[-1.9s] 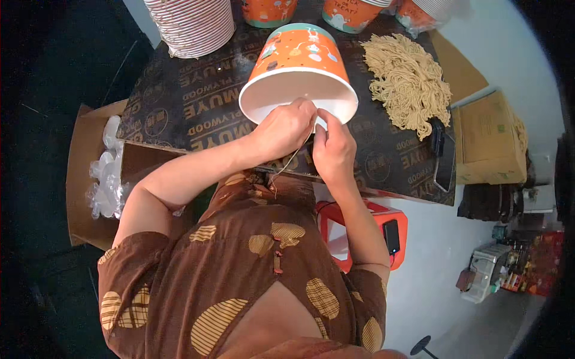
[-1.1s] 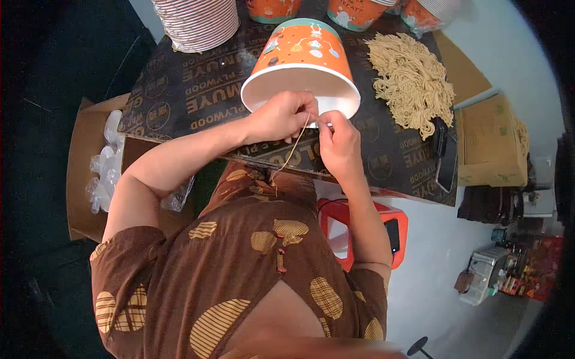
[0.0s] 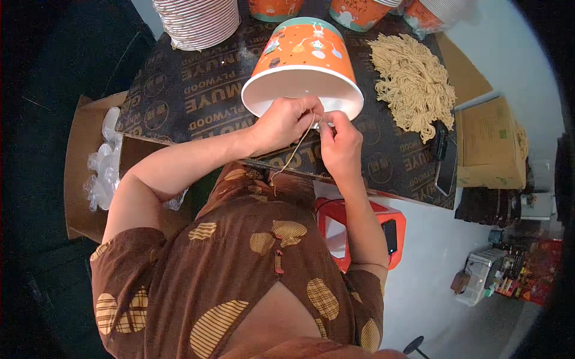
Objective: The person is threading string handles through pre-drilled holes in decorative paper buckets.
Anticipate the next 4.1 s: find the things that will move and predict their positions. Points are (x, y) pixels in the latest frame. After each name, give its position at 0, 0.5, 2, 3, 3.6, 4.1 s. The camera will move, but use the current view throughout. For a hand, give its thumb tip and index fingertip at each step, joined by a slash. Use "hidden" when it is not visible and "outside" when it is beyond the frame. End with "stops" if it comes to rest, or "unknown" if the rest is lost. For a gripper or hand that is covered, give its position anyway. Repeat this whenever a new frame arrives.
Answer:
tan handle string: (299, 144) (295, 146) (300, 149) (329, 161) (333, 160) (315, 155)
left hand: (315, 115)/(318, 114) (304, 109)/(306, 115) (315, 120)/(312, 124) (313, 120)/(312, 122) (315, 119)/(312, 117) (313, 113)/(309, 117)
right hand: (323, 124)/(326, 118) (326, 136)/(326, 133) (331, 122)/(333, 114) (328, 126)/(331, 127) (333, 125)/(332, 128) (318, 125)/(333, 112)

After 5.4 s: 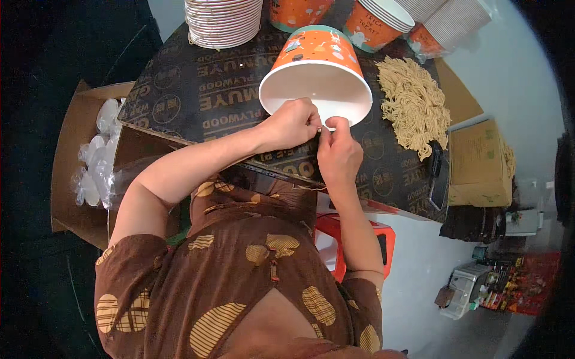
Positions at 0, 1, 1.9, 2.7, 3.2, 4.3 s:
orange Halloween paper bucket: (315, 74) (318, 75) (318, 78) (297, 68) (293, 58) (276, 94)
tan handle string: (322, 186) (329, 177) (319, 181) (337, 133) (314, 143) (283, 182)
left hand: (313, 127)/(312, 126) (310, 131)/(307, 130) (312, 111)/(303, 114) (266, 49)/(256, 47) (291, 99)/(305, 96) (265, 144)/(280, 137)
right hand: (325, 129)/(330, 125) (325, 128)/(324, 130) (325, 143)/(330, 146) (335, 162)/(337, 160) (338, 171)/(336, 167) (382, 161)/(381, 145)

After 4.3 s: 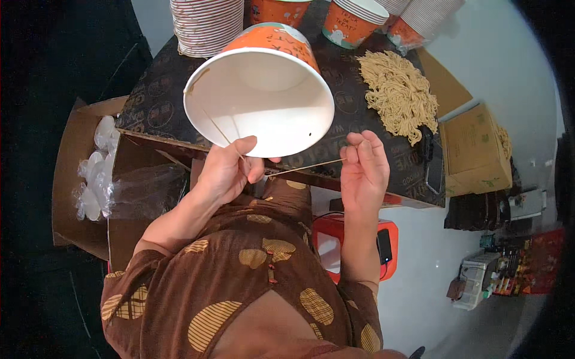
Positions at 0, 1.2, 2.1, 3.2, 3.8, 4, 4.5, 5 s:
orange Halloween paper bucket: (261, 91) (283, 101) (290, 106) (285, 89) (295, 91) (292, 91) (285, 90) (286, 89)
tan handle string: (274, 173) (254, 181) (257, 151) (292, 164) (281, 169) (285, 167) (283, 162) (274, 162)
left hand: (253, 137)/(268, 131) (261, 146)/(279, 162) (267, 152)/(278, 149) (302, 130)/(309, 124) (250, 148)/(253, 118) (267, 146)/(285, 134) (308, 132)/(308, 126) (307, 128)/(303, 129)
right hand: (368, 143)/(366, 129) (331, 148)/(358, 108) (335, 148)/(354, 117) (317, 131)/(326, 117) (322, 131)/(327, 122) (321, 131)/(326, 124) (316, 133)/(328, 117) (317, 131)/(320, 123)

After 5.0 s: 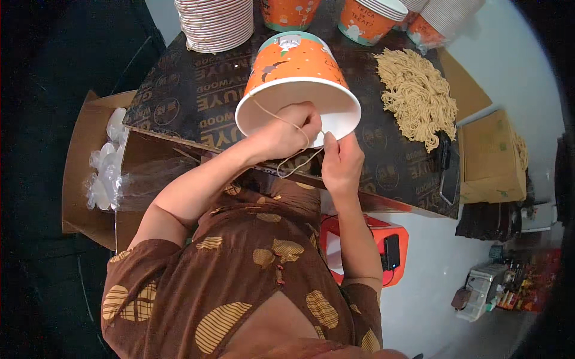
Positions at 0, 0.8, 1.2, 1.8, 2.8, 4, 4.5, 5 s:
orange Halloween paper bucket: (297, 87) (291, 87) (301, 86) (321, 88) (324, 88) (321, 90) (318, 88) (315, 86)
tan handle string: (282, 163) (298, 153) (302, 151) (314, 150) (315, 155) (320, 146) (312, 143) (313, 142)
left hand: (318, 129)/(314, 130) (310, 132)/(309, 134) (318, 124)/(316, 132) (323, 139)/(317, 142) (329, 147)/(324, 147) (326, 140)/(323, 139) (325, 139)/(322, 139) (321, 140)/(321, 140)
right hand: (329, 133)/(333, 125) (319, 134)/(322, 136) (330, 152)/(333, 153) (341, 142)/(343, 138) (336, 144)/(336, 145) (336, 146)/(338, 146) (331, 143)/(336, 140) (330, 146)/(333, 146)

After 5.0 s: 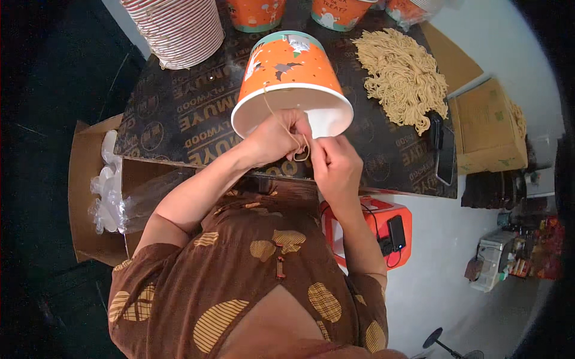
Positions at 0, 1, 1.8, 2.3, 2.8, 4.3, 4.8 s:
tan handle string: (297, 143) (290, 150) (280, 158) (282, 147) (289, 142) (299, 147) (305, 143)
left hand: (306, 139)/(305, 140) (301, 141)/(304, 131) (304, 138)/(301, 134) (292, 131)/(290, 134) (311, 136)/(306, 142) (306, 143)/(304, 144) (308, 144)/(305, 143)
right hand: (316, 145)/(319, 144) (316, 139)/(317, 125) (314, 143)/(318, 139) (321, 154)/(320, 148) stops

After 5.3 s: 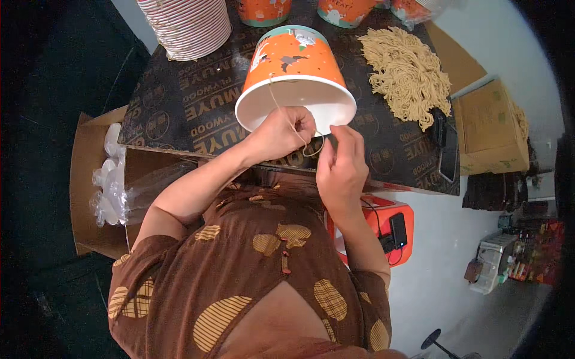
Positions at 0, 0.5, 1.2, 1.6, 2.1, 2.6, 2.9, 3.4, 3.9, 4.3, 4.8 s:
left hand: (309, 133)/(306, 136) (307, 131)/(307, 133) (311, 130)/(308, 132) (313, 129)/(310, 131) (312, 127)/(311, 129) (306, 125)/(314, 125) (302, 133)/(305, 125) (302, 132)/(303, 128) (302, 131)/(301, 129) (303, 128)/(300, 129) (298, 128)/(298, 126)
right hand: (325, 142)/(333, 129) (317, 146)/(323, 134) (316, 141)/(321, 127) (317, 139)/(322, 134) (314, 137)/(320, 131) (318, 131)/(321, 131) (316, 130)/(319, 131) (315, 130)/(319, 130) (314, 131)/(318, 131) (310, 136)/(314, 134) (313, 132)/(313, 133)

